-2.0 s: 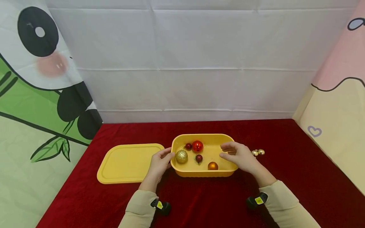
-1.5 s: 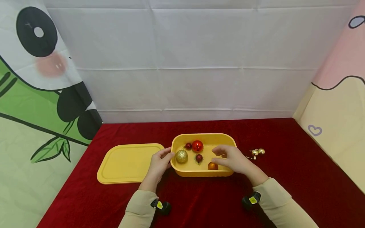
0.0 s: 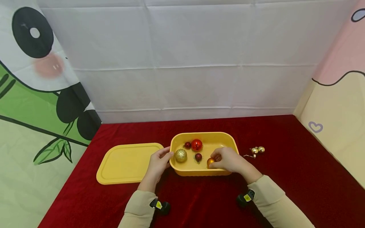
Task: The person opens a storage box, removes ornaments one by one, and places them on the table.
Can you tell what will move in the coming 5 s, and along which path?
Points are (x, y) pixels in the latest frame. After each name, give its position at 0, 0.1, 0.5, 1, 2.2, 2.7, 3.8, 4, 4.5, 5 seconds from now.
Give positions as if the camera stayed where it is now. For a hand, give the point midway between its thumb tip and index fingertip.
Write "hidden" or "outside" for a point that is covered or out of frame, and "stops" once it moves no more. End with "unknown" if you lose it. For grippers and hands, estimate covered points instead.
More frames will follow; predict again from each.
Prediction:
orange ball ornament: (211, 163) (211, 162) (210, 160) (212, 155) (231, 140) (247, 134) (260, 135) (260, 136) (258, 139) (257, 142)
right hand: (205, 162) (205, 162) (204, 159) (206, 155) (226, 139) (242, 133) (256, 134) (255, 135) (254, 138) (252, 140)

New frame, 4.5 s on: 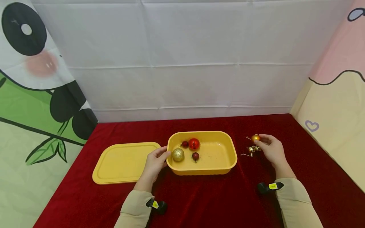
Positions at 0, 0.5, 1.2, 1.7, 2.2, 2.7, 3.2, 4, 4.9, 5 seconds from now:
orange ball ornament: (255, 138) (254, 141) (243, 138) stops
right hand: (251, 137) (249, 140) (248, 141) (250, 137) (245, 134) (231, 134) (219, 135) (199, 142) (189, 149) (189, 150)

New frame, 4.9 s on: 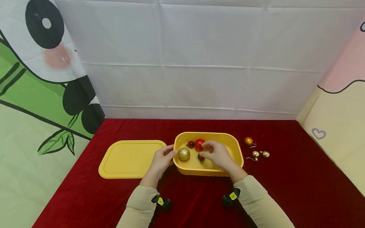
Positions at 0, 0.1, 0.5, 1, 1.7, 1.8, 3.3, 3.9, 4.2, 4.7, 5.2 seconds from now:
small dark red ball ornament: (201, 157) (201, 157) (201, 156) (202, 156) (201, 156) (201, 156) (201, 151) (212, 143) (219, 139) (231, 132) (243, 129)
right hand: (195, 150) (195, 150) (195, 152) (195, 155) (194, 155) (194, 155) (196, 150) (207, 142) (214, 138) (226, 131) (239, 127)

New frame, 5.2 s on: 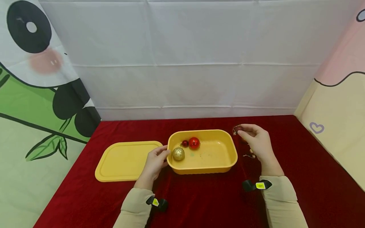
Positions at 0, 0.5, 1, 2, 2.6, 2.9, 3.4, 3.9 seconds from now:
small dark red ball ornament: (238, 130) (248, 129) (257, 134) (266, 141) (268, 146) (268, 147) (268, 149) hidden
right hand: (233, 128) (245, 127) (253, 131) (262, 139) (263, 144) stops

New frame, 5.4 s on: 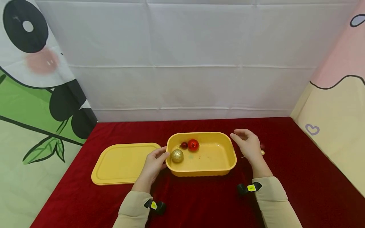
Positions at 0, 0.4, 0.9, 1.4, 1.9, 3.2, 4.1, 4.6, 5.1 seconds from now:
large shiny red ball ornament: (193, 145) (193, 145) (193, 145) (193, 145) (193, 145) (193, 145) (194, 143) (195, 139) (197, 136)
right hand: (228, 132) (216, 135) (203, 140) (194, 141) (189, 140) (187, 144) (188, 142) (189, 138) (191, 136)

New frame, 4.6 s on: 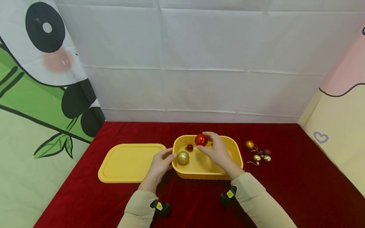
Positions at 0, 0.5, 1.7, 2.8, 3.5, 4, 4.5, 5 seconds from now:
large shiny red ball ornament: (201, 141) (203, 138) (224, 140) (247, 143) (269, 146) (281, 149) (278, 155) (272, 157)
right hand: (195, 140) (197, 138) (218, 139) (241, 142) (265, 143) (276, 147) (274, 152) (271, 153)

